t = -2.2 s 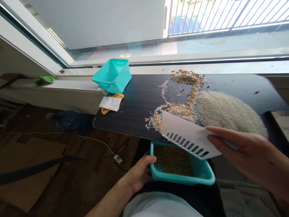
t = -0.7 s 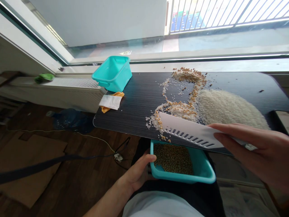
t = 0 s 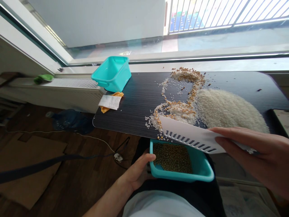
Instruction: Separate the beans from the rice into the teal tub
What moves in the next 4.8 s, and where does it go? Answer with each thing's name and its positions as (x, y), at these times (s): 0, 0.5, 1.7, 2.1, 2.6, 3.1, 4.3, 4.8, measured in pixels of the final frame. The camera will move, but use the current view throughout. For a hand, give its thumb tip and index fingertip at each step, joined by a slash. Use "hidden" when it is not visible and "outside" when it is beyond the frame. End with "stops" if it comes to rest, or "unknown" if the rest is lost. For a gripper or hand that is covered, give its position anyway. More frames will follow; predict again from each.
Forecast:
white slotted plastic scraper: (192, 134) (182, 133) (195, 128) (205, 128) (198, 123) (188, 123) (171, 136) (140, 134)
teal tub with beans: (181, 162) (177, 160) (177, 159) (177, 159) (177, 159) (176, 159) (165, 156) (146, 150)
left hand: (154, 154)/(161, 155) (152, 155)/(158, 153) (152, 153)/(156, 150) (152, 153)/(157, 151) (153, 153)/(157, 151) (152, 153)/(158, 153) (142, 151)/(148, 149) (126, 148)/(133, 148)
right hand: (217, 142)/(205, 135) (203, 137)/(192, 130) (214, 129)/(206, 128) (224, 132)/(218, 127) (217, 124)/(208, 122) (210, 126)/(200, 121) (191, 138)/(180, 133) (155, 136)/(146, 135)

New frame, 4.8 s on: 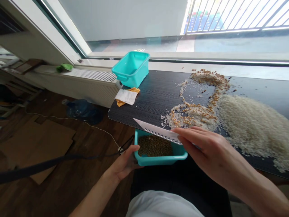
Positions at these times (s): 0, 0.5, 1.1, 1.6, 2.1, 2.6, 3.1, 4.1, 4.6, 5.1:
white slotted plastic scraper: (163, 132) (192, 133) (227, 135) (230, 128) (214, 124) (214, 126) (225, 144) (202, 133) (196, 132) (194, 137)
teal tub with beans: (159, 149) (183, 160) (193, 164) (194, 164) (193, 163) (191, 163) (191, 163) (188, 162) (185, 159) (182, 159)
left hand: (140, 145)/(145, 146) (160, 151)/(163, 152) (167, 153)/(170, 153) (168, 154)/(171, 154) (167, 153)/(169, 153) (166, 152)/(168, 152) (166, 153)/(168, 152) (164, 152)/(167, 151) (161, 151)/(163, 149) (160, 150)/(162, 149)

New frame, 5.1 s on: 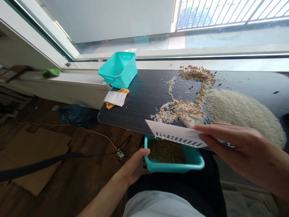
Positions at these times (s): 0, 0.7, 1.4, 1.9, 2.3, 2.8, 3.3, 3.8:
white slotted plastic scraper: (178, 134) (180, 133) (201, 114) (191, 115) (198, 123) (192, 122) (187, 128) (186, 134)
teal tub with beans: (173, 156) (174, 157) (183, 159) (182, 159) (182, 159) (181, 159) stops
left hand: (150, 149)/(154, 148) (151, 149)/(155, 148) (158, 151)/(161, 149) (157, 151)/(161, 151) (157, 151)/(161, 150) (156, 151)/(161, 151) (155, 151)/(160, 150) (155, 150)/(159, 148)
right hand: (202, 135)/(189, 129) (201, 135)/(191, 133) (223, 118)/(212, 112) (212, 118)/(201, 113) (224, 128)/(209, 121) (215, 125)/(202, 117) (210, 132)/(197, 123) (209, 139)/(196, 131)

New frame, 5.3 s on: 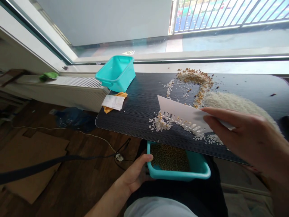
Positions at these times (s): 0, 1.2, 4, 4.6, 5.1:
white slotted plastic scraper: (186, 116) (183, 125) (204, 126) (202, 126) (207, 131)
teal tub with beans: (177, 162) (178, 162) (187, 167) stops
left hand: (152, 155)/(157, 153) (153, 154)/(158, 153) (160, 158)/(164, 156) stops
right hand: (207, 117)/(195, 111) (206, 131)/(193, 122) (232, 132)/(217, 124) (230, 133)/(214, 122) (236, 139)/(221, 128)

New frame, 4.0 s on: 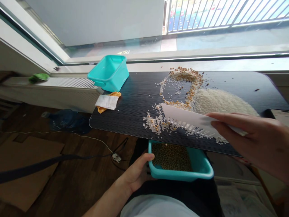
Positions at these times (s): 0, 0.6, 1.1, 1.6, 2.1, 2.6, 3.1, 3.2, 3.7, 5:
white slotted plastic scraper: (192, 121) (191, 120) (196, 125) (203, 130) (194, 132) (192, 132) (196, 136) (196, 135) (193, 137) (184, 136)
right hand: (217, 125)/(204, 118) (215, 125)/(202, 115) (221, 130)/(208, 121) (233, 139)/(222, 128) (218, 137)/(205, 129) (219, 138)/(207, 130) (222, 139)/(210, 135) (220, 137)/(210, 134) (218, 139)/(207, 135) (204, 137)/(194, 134)

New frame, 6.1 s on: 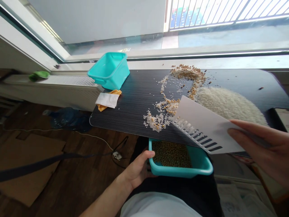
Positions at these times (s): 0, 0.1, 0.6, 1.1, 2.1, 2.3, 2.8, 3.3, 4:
white slotted plastic scraper: (207, 126) (200, 124) (190, 126) (186, 133) (187, 123) (178, 117) (169, 120) (169, 121) (183, 128)
teal tub with beans: (180, 158) (180, 158) (179, 157) (178, 158) (175, 156) stops
right hand: (229, 131)/(224, 124) (222, 128)/(215, 122) (210, 126)/(202, 123) (210, 131)/(201, 131) (203, 121)/(195, 118) (198, 118)/(188, 113) (194, 124)/(180, 119) (193, 124)/(179, 118) (207, 133)/(194, 127)

